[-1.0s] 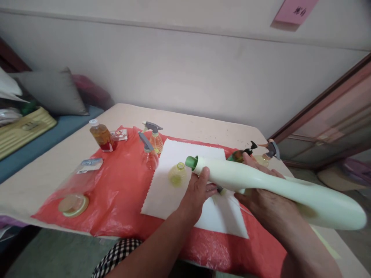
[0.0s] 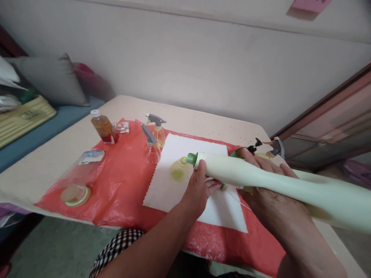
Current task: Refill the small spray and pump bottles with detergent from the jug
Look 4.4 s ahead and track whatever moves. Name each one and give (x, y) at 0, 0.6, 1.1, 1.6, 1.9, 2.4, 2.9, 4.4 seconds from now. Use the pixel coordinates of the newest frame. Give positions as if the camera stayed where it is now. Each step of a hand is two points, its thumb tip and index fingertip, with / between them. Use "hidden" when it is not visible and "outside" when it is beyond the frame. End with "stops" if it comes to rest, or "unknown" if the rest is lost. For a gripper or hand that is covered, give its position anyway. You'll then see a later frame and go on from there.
right hand: (242, 177)/(241, 150) (242, 177)/(241, 149) (244, 178)/(240, 150) (244, 178)/(240, 150) (249, 179)/(242, 150) (250, 178)/(241, 150) (250, 179)/(241, 151) (252, 182)/(239, 150)

